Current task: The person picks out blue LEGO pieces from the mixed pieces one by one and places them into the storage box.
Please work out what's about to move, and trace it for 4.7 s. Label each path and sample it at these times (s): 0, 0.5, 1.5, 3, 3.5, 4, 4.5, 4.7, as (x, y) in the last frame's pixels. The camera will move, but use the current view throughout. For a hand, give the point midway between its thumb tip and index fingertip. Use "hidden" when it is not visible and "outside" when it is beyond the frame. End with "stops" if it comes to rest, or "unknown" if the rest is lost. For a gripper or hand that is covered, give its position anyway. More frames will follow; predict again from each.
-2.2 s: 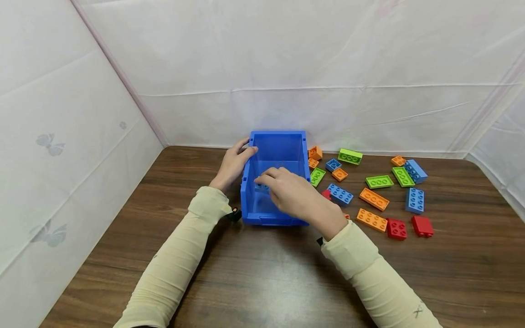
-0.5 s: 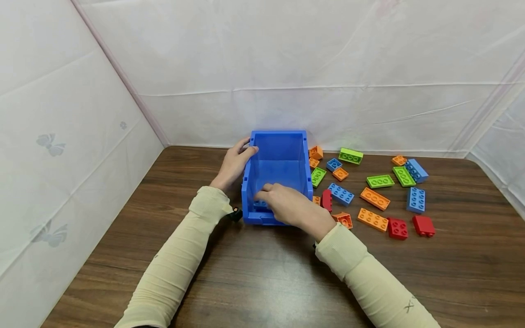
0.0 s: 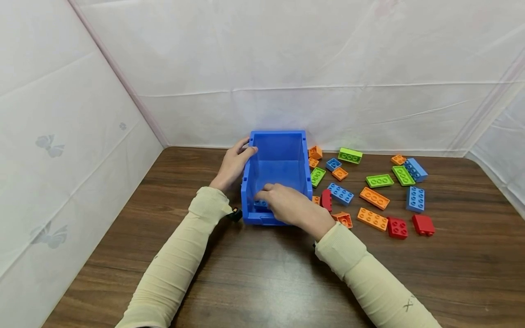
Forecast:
right hand: (254, 204) (254, 204) (252, 206) (253, 204) (253, 204) (255, 197) (268, 178) unknown

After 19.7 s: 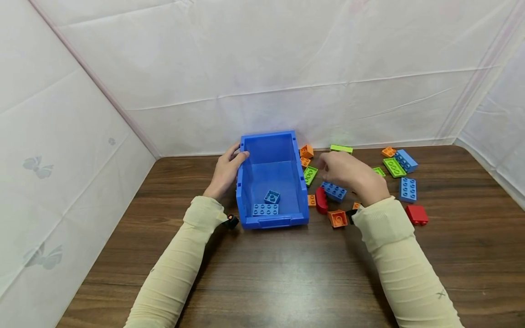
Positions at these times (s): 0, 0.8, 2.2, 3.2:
right hand: (316, 170) (317, 182) (319, 188) (318, 180)

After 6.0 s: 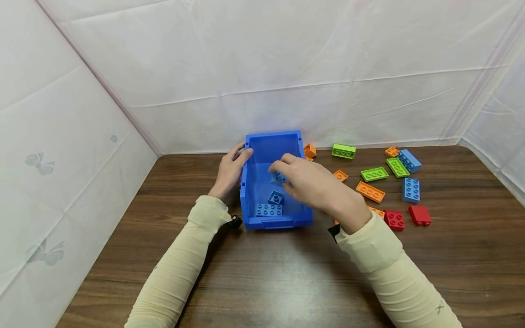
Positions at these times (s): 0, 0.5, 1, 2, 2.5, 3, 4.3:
blue 2x4 LEGO plate: (280, 179) (277, 191) hidden hidden hidden hidden (276, 190)
right hand: (269, 180) (267, 192) (266, 201) (268, 197) (268, 195) (267, 193) (268, 203)

